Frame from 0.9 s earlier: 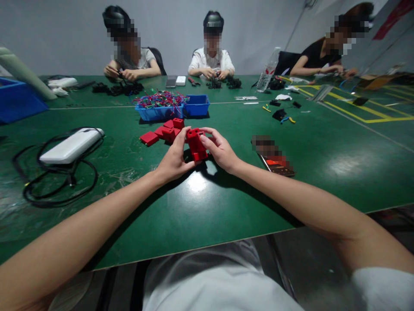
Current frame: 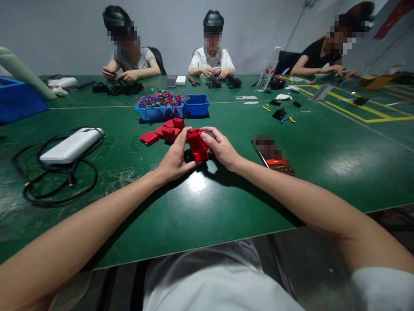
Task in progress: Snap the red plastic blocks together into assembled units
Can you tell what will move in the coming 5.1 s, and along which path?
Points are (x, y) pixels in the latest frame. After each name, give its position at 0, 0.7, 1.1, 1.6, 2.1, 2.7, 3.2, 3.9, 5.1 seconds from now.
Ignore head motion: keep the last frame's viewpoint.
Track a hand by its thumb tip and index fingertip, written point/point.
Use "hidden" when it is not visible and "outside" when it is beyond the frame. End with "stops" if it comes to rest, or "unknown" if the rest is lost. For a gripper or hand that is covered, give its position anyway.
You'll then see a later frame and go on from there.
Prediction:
left hand: (201, 161)/(195, 129) (201, 160)/(197, 129) (201, 160)/(197, 129) (201, 162)/(197, 128) (200, 165)/(190, 122) (179, 149)/(157, 132) (178, 151)/(165, 159) (190, 158)/(195, 143) (203, 169)/(191, 127)
right hand: (200, 135)/(199, 132) (200, 139)/(200, 135) (198, 142)/(198, 130) (194, 166)/(196, 126) stops

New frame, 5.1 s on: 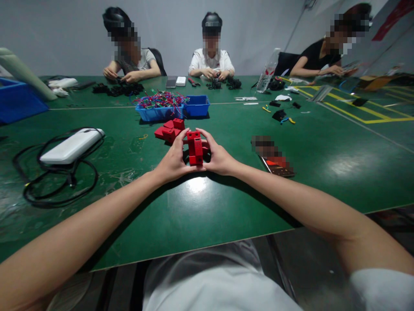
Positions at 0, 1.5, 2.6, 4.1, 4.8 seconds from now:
left hand: (203, 171)/(191, 129) (197, 162)/(189, 131) stops
right hand: (194, 169)/(195, 129) (210, 130)/(205, 136) (207, 138)/(208, 136) (215, 143)/(211, 137) (209, 149)/(211, 138)

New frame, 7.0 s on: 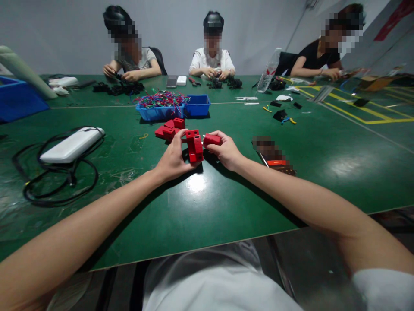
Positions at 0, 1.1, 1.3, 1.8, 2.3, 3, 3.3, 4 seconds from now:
right hand: (204, 148)/(208, 139) (205, 149)/(204, 141) (206, 151)/(202, 139) (204, 148)/(207, 137) (206, 148)/(210, 139) (214, 146)/(211, 135) (204, 142)/(210, 136) (204, 148)/(202, 134)

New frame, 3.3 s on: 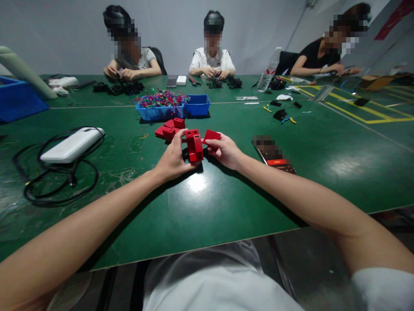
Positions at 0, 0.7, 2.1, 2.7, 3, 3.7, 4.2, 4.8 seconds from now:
stack of red plastic blocks: (195, 147) (195, 146) (195, 148) (195, 150) (197, 151) (199, 151) stops
red plastic block: (212, 137) (207, 135) (217, 138) (210, 153) (209, 155) (213, 148) (215, 145) (212, 146)
left hand: (199, 162)/(191, 131) (199, 163)/(191, 131) (204, 161)/(190, 135) (200, 162)/(193, 136) (202, 166)/(197, 135) (205, 167)/(197, 134) stops
right hand: (205, 142)/(210, 135) (205, 147)/(202, 133) (209, 150)/(211, 127) (201, 156)/(194, 144) (199, 157)/(195, 149) (207, 141)/(206, 141) (208, 137)/(209, 136) (201, 144)/(208, 136)

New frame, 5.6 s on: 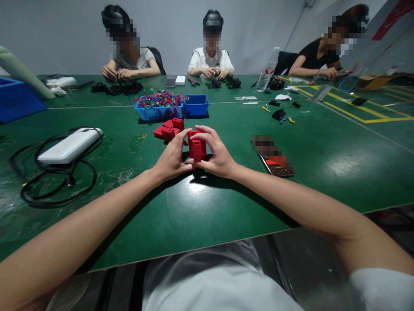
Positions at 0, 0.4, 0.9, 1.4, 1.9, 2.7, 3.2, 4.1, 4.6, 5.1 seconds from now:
left hand: (197, 164)/(193, 130) (198, 163)/(195, 130) (199, 163)/(196, 130) (198, 163)/(196, 130) (199, 164)/(195, 130) (193, 147)/(192, 134) (194, 146)/(193, 134) (195, 145)/(192, 135) stops
right hand: (188, 166)/(191, 140) (187, 167)/(191, 140) (188, 162)/(192, 139) (189, 162)/(192, 138) (191, 161)/(193, 137) (191, 162)/(192, 138) (192, 161)/(192, 138) (195, 151)/(191, 140) stops

